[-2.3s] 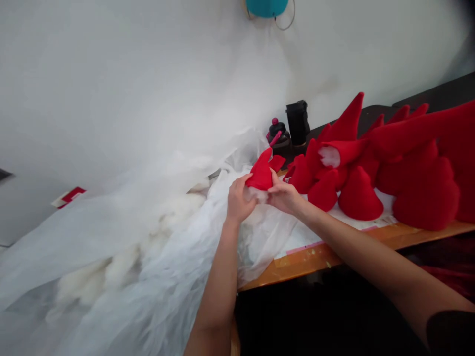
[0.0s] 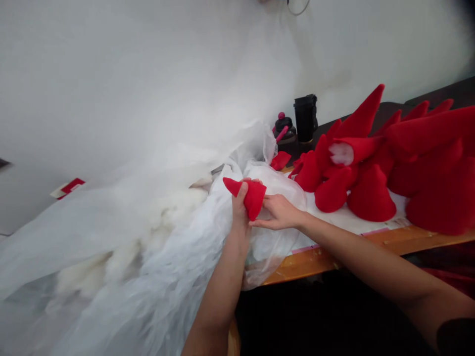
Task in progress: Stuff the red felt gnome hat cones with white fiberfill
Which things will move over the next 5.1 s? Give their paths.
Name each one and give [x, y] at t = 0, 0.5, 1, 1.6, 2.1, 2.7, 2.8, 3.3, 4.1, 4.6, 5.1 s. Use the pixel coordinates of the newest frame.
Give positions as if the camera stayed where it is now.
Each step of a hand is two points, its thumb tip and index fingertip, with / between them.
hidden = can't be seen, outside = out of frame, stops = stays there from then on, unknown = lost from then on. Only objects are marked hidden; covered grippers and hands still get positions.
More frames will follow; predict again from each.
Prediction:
small red felt hat cone: [249, 194] [257, 193] [254, 194] [243, 190] [256, 192] [247, 191] [249, 195] [252, 193] [236, 192] [242, 190] [248, 191]
left hand: [244, 183]/[249, 182] [261, 189]/[262, 183] [237, 179]/[246, 187] [232, 182]/[248, 186] [262, 188]/[265, 190] [230, 182]/[248, 182] [231, 182]/[248, 185] [249, 187]/[253, 182] [228, 180]/[239, 192] [244, 181]/[249, 182] [244, 187]/[250, 177]
right hand: [250, 226]/[252, 213] [251, 216]/[250, 196] [253, 202]/[260, 208] [251, 213]/[246, 204] [260, 198]/[265, 206] [254, 204]/[264, 203] [251, 209]/[264, 212] [257, 207]/[260, 207] [255, 208]/[265, 211] [252, 218]/[247, 204] [261, 190]/[258, 199]

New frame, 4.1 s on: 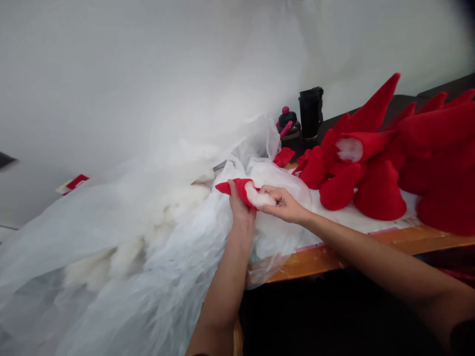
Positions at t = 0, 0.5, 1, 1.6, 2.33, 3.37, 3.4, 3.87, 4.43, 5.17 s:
small red felt hat cone: [238, 189] [245, 187] [251, 188] [254, 192] [253, 194] [252, 193] [253, 194] [254, 192] [257, 196] [244, 189]
tuft of white fiberfill: [258, 197] hidden hidden hidden hidden hidden hidden hidden [287, 210] hidden
left hand: [230, 176]/[242, 189] [247, 178]/[252, 178] [247, 183]/[253, 173] [260, 187]/[265, 182] [250, 182]/[260, 186] [258, 185]/[264, 184] [260, 186]/[265, 184] [240, 181]/[250, 174] [257, 186]/[260, 181] [232, 176]/[240, 178]
right hand: [259, 206]/[268, 208] [255, 216]/[250, 201] [264, 187]/[261, 197] [266, 181]/[258, 197] [262, 211]/[267, 209] unknown

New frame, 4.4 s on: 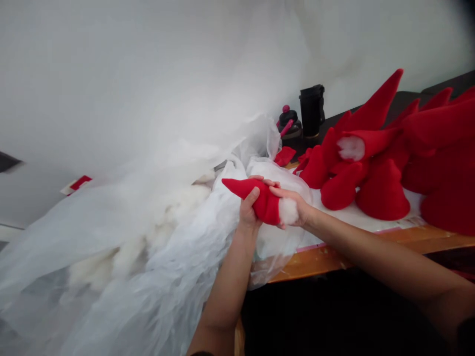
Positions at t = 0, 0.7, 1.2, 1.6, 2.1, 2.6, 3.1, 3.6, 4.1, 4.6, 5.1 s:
small red felt hat cone: [257, 196] [244, 190] [245, 190] [240, 189] [248, 190] [253, 190] [251, 200] [261, 194] [248, 186] [269, 178] [262, 184]
tuft of white fiberfill: [287, 211] hidden hidden [260, 186] hidden hidden hidden [284, 211] [264, 195] [276, 189] [270, 196]
left hand: [257, 186]/[260, 181] [232, 177]/[240, 178] [243, 178]/[243, 178] [232, 178]/[239, 180] [246, 179]/[251, 180] [253, 179]/[256, 175] [234, 177]/[246, 185] [246, 179]/[258, 184] [225, 175]/[240, 176] [279, 195]/[266, 164] [254, 189]/[250, 184]
right hand: [265, 185]/[254, 190] [263, 199]/[259, 192] [261, 209]/[260, 208] [268, 198]/[266, 186] [259, 214]/[254, 206] [253, 226]/[250, 195] [256, 206]/[244, 205] [259, 205]/[259, 200] [265, 198]/[259, 190] [267, 190]/[277, 167] [280, 190]/[284, 188]

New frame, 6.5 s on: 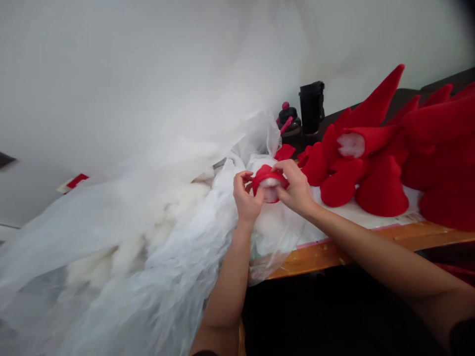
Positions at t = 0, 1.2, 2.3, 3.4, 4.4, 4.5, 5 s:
small red felt hat cone: [268, 178] [265, 173] [260, 181] [272, 175] [261, 190] [266, 189] [268, 190]
left hand: [263, 186]/[254, 176] [267, 190]/[257, 186] [255, 190]/[251, 184] [262, 189]/[257, 179] [259, 177]/[254, 170] [269, 181]/[261, 173] [259, 179]/[263, 172]
right hand: [277, 186]/[271, 175] [277, 187]/[276, 178] [283, 189]/[286, 190] [279, 185]/[271, 174] [268, 192]/[261, 184] [272, 187]/[268, 181] [269, 187]/[267, 179]

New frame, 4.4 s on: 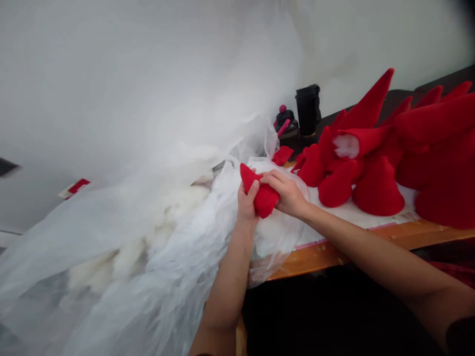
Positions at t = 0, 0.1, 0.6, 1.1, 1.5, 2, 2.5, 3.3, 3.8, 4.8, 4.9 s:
small red felt hat cone: [260, 192] [264, 191] [266, 191] [257, 189] [251, 184] [250, 193] [255, 190] [250, 190] [259, 200] [263, 203] [263, 203]
left hand: [257, 179]/[253, 173] [266, 183]/[259, 175] [257, 181]/[261, 174] unknown
right hand: [267, 194]/[259, 185] [270, 189]/[266, 183] [267, 189]/[265, 181] [268, 188]/[267, 179] [254, 211]/[259, 200] [264, 181]/[247, 196] [270, 178]/[247, 201] [265, 184]/[257, 195] [261, 196]/[253, 203] [263, 183]/[250, 195] [263, 182]/[249, 194]

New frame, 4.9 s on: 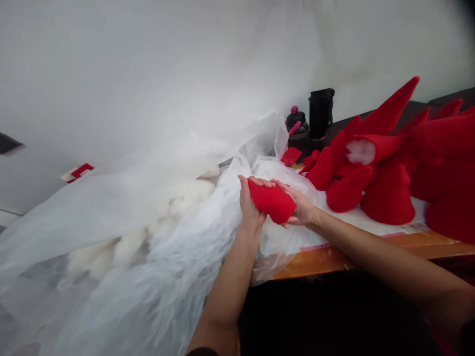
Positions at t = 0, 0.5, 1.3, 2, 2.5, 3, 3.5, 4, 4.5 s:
small red felt hat cone: [272, 201] [268, 195] [264, 188] [259, 185] [283, 160] [287, 162] [296, 166] [297, 167] [288, 170]
left hand: [236, 175]/[259, 187] [261, 179]/[258, 177] [266, 179]/[264, 173] [246, 172]/[251, 170] [283, 187]/[259, 173] [281, 186]/[274, 180] [277, 182]/[278, 186] [261, 179]/[260, 190] [286, 191]/[283, 179]
right hand: [274, 180]/[258, 192] [274, 202]/[266, 211] [267, 206]/[266, 206] [275, 188]/[282, 167] [297, 153]/[278, 162] [285, 167]/[271, 169] [299, 155]/[289, 160] [302, 152]/[290, 158] [294, 160]/[283, 164]

